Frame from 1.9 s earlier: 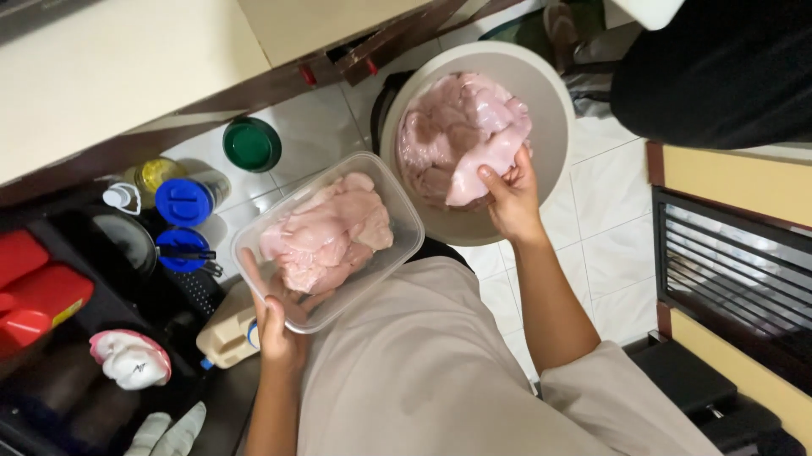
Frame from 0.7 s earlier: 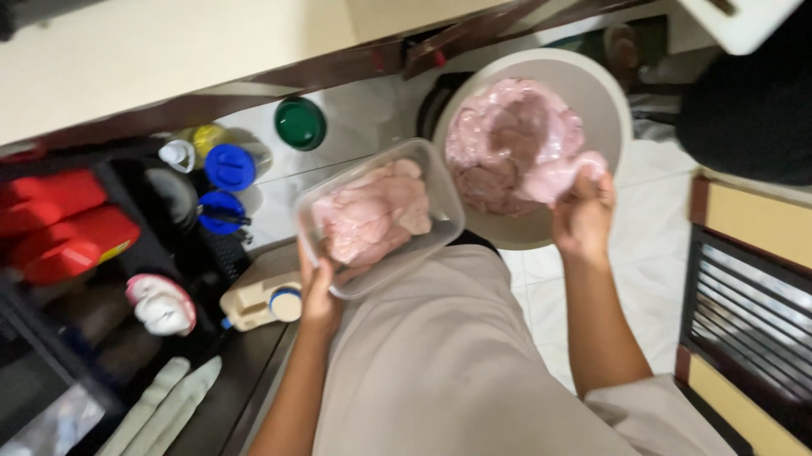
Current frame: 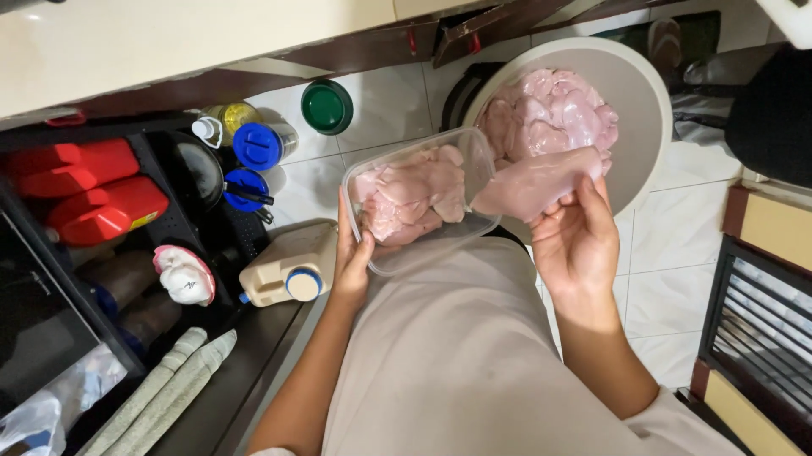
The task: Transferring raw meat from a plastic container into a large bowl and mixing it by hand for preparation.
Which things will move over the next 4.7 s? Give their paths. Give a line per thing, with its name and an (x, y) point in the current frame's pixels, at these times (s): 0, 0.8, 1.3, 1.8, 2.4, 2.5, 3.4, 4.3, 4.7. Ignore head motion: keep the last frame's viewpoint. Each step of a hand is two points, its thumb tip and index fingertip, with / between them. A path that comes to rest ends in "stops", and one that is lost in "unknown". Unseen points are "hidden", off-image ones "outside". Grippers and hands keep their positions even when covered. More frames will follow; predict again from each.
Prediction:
clear plastic container with raw chicken: (420, 200) (387, 217) (368, 230) (384, 208) (373, 225) stops
left hand: (360, 227)/(336, 192) (331, 259)/(319, 227) (324, 267)/(298, 240) (334, 250)/(310, 213) (330, 261)/(303, 234) stops
right hand: (584, 187)/(580, 172) (564, 141)/(561, 127) (529, 111)/(524, 105) (572, 144)/(568, 141) (492, 132)/(509, 106) (494, 131)/(503, 116) (514, 125)/(518, 131) (498, 183)/(507, 170) (493, 152)/(494, 146)

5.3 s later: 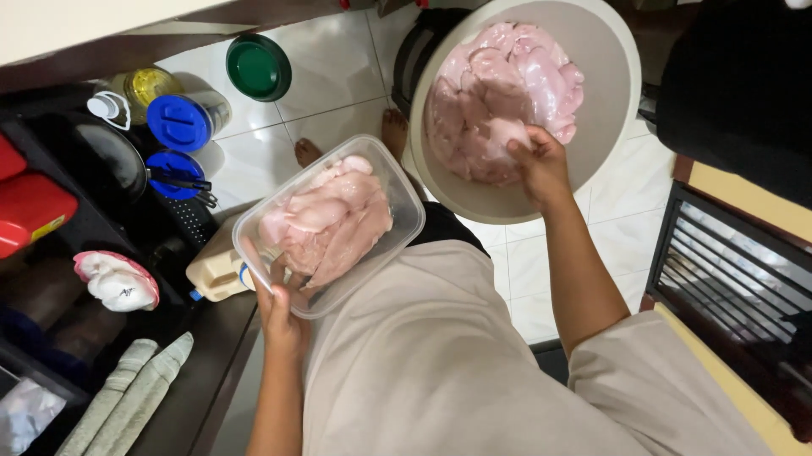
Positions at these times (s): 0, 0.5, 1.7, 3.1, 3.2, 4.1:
clear plastic container with raw chicken: (329, 225) (340, 231) (327, 239) (338, 235) (338, 234) (359, 220)
small raw chicken piece: hidden hidden hidden hidden (496, 166) (536, 150)
left hand: (272, 286)/(247, 240) (285, 284)/(257, 241) (270, 298)/(243, 254) (283, 293)/(255, 247) (281, 292)/(257, 246) (301, 269)/(270, 224)
right hand: (508, 141)/(514, 130) (488, 158)/(493, 147) (443, 166)/(450, 167) (487, 181)/(493, 178) (494, 181)/(497, 172) (542, 145)/(548, 134)

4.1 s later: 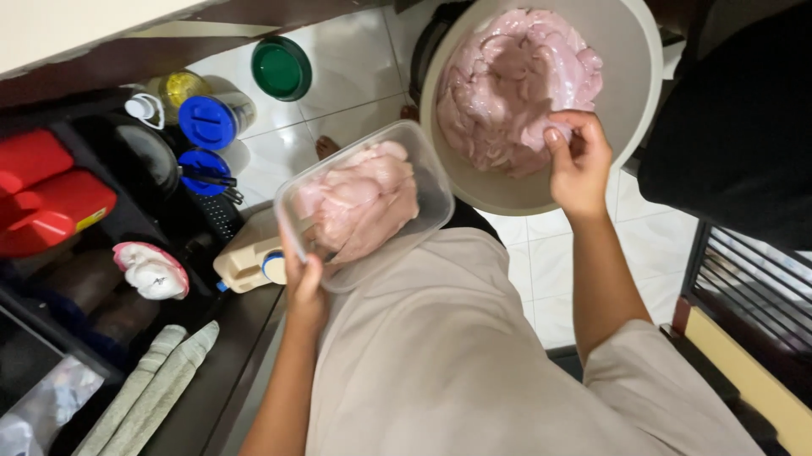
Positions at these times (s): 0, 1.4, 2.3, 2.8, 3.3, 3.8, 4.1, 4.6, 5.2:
clear plastic container with raw chicken: (364, 205) (361, 204) (352, 208) (368, 186) (388, 179) (358, 192) (353, 205) (359, 197) (352, 204)
flat raw chicken piece: hidden (528, 147) (572, 83) (564, 120) (390, 182) hidden hidden hidden hidden
left hand: (307, 251)/(280, 210) (307, 253)/(279, 210) (300, 256)/(272, 215) (307, 228)/(281, 185) (321, 218)/(298, 166) (292, 233)/(292, 199) (297, 249)/(272, 206) (303, 245)/(276, 198) (299, 250)/(270, 210)
right hand: (550, 127)/(555, 116) (527, 157)/(529, 146) (583, 82)/(579, 86) (571, 124)/(594, 92) (424, 226)/(419, 200) (543, 136)/(544, 131) (556, 66)/(551, 84) (592, 107)/(593, 109) (533, 91)/(549, 65)

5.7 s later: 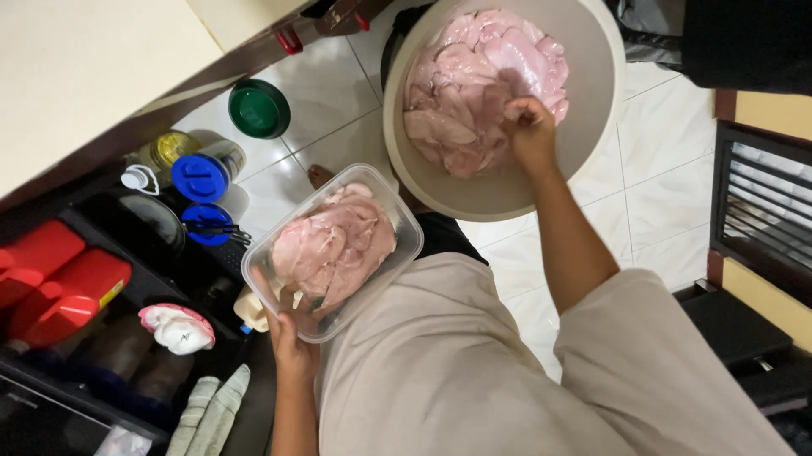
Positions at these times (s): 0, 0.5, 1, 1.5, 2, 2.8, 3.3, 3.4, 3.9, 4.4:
raw chicken strip: hidden hidden hidden (504, 93) (560, 119) hidden hidden hidden hidden hidden
raw chicken piece: hidden hidden hidden hidden hidden hidden hidden hidden (523, 135) (564, 153)
left hand: (281, 314)/(254, 272) (286, 307)/(256, 262) (291, 302)/(261, 258) (287, 309)/(258, 269) (283, 306)/(257, 266) (291, 310)/(263, 271) (293, 317)/(261, 276) (294, 314)/(262, 275) (296, 309)/(268, 268) (300, 300)/(270, 259)
right hand: (501, 118)/(509, 112) (496, 134)/(517, 117) (512, 107)/(513, 103) (499, 100)/(496, 100) (583, 120)/(581, 119) (467, 162)/(465, 142) (496, 122)/(502, 131) (499, 124)/(502, 131) (532, 144)/(531, 153) (600, 164)/(598, 164)

